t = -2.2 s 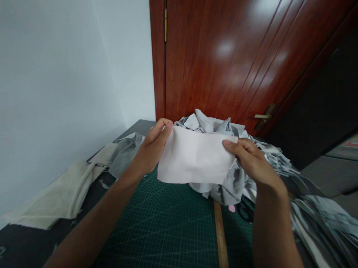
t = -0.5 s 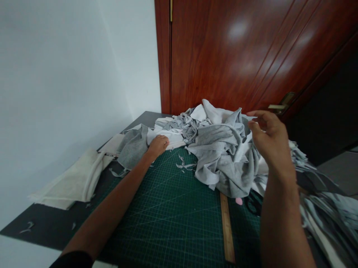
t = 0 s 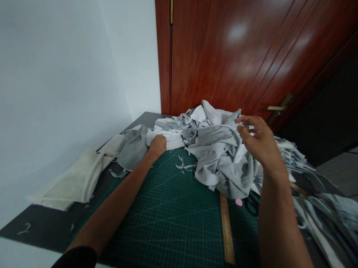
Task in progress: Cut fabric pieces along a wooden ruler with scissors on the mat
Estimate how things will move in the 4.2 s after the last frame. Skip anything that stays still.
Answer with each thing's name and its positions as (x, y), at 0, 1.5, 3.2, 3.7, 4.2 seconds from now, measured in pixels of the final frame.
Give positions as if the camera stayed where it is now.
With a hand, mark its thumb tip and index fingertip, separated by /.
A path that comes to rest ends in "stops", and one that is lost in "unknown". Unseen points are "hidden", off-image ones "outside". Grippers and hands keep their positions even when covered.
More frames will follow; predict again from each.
white fabric piece: (168, 138) (160, 140) stops
gray fabric piece with white band: hidden (203, 158) (200, 150) (209, 160) (203, 154)
left hand: (172, 141)/(170, 136) (193, 125)/(200, 135) (184, 123)/(187, 130) (203, 141)/(200, 130) (188, 122)/(188, 117)
right hand: (239, 127)/(234, 122) (209, 123)/(201, 128) (222, 129)/(219, 113) (214, 134)/(206, 120) (230, 134)/(225, 116)

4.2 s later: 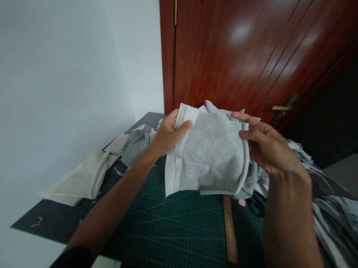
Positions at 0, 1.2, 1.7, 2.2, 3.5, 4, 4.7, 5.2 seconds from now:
gray fabric piece with white band: (207, 153) (161, 205) (166, 219) (180, 218) (175, 219) stops
wooden ruler: (229, 226) (229, 226) (229, 226) (234, 228) (268, 234) (210, 224) (178, 210) (178, 211)
left hand: (192, 121)/(191, 116) (134, 214)/(140, 193) (116, 242)/(135, 212) (175, 226)/(188, 218) (177, 235)/(181, 212) (169, 240)/(178, 233) (170, 239)/(176, 212) (172, 239)/(176, 210)
right hand: (234, 133)/(229, 115) (181, 235)/(176, 207) (195, 248)/(190, 219) (240, 248)/(231, 236) outside outside/(246, 240) (215, 226)/(206, 211) (213, 224)/(207, 210)

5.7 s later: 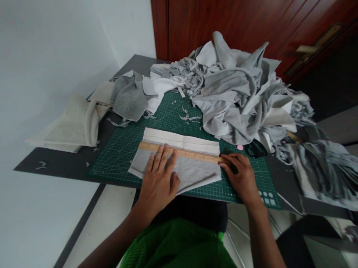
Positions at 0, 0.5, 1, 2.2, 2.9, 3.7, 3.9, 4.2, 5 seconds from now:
pink tailor's chalk: (240, 147) (240, 147) (240, 147) (240, 147) (240, 147) (241, 147) (240, 147) (238, 147) (142, 139)
right hand: (220, 163)/(220, 156) (223, 161)/(222, 156) (223, 161)/(222, 157) (223, 161)/(222, 157) (224, 161)/(222, 157) (243, 151)/(240, 149) (240, 146)/(237, 148) (237, 144)/(238, 150) (141, 139)/(140, 141)

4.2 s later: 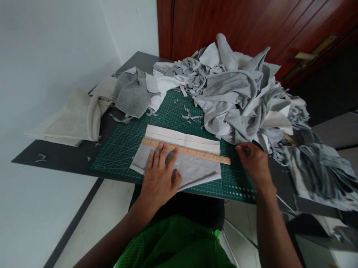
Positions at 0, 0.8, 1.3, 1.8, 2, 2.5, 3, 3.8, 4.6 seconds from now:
gray fabric piece with white band: (177, 158) (177, 158) (177, 158) (177, 158) (177, 158) (177, 158) (177, 158) (175, 160) (173, 150)
pink tailor's chalk: (238, 147) (144, 135) (146, 134) (147, 134) (168, 135) (246, 151) (247, 160) stops
left hand: (176, 170)/(177, 150) (177, 171)/(175, 155) (177, 171)/(175, 155) (177, 170)/(175, 156) (174, 170)/(176, 154) (158, 188)/(166, 169) (145, 191)/(155, 175) (187, 197)/(193, 196) (188, 167)/(187, 155)
right hand: (237, 144)/(238, 150) (143, 135)/(142, 138) (144, 135)/(145, 138) (147, 134)/(147, 136) (166, 135)/(167, 138) (247, 149)/(244, 151) (250, 163)/(249, 158) (204, 196)/(199, 194) (193, 200)/(187, 200)

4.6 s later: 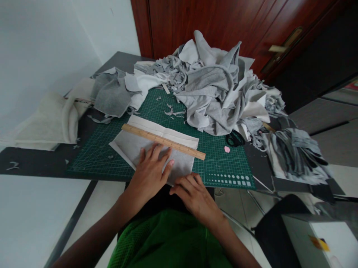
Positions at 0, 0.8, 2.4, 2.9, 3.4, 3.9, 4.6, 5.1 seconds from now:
gray fabric piece with white band: (156, 147) (144, 135) (146, 134) (146, 134) (147, 135) (152, 135) stops
black tailor scissors: (234, 139) (234, 139) hidden (239, 191) (205, 189) (200, 194) (208, 180) (209, 178)
left hand: (170, 162)/(170, 151) (174, 161)/(183, 152) (177, 166)/(178, 146) (177, 156)/(175, 161) (176, 160)/(178, 164) (172, 153)/(175, 155) stops
right hand: (175, 192)/(170, 193) (187, 183)/(178, 185) unknown

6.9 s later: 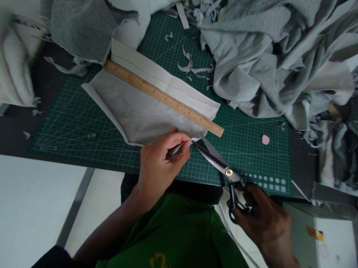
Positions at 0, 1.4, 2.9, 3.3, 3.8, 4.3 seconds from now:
black tailor scissors: (229, 173) (235, 177) (238, 170) (238, 171) stops
left hand: (187, 144)/(190, 144) (190, 147)/(194, 151) (193, 146)/(199, 137) (193, 146)/(202, 137) (193, 146)/(201, 137) (194, 146)/(198, 139)
right hand: (237, 197)/(239, 196) (238, 208)/(236, 199) (259, 196)/(253, 191) (255, 196)/(253, 192) (256, 195)/(253, 192) (247, 195)/(246, 191)

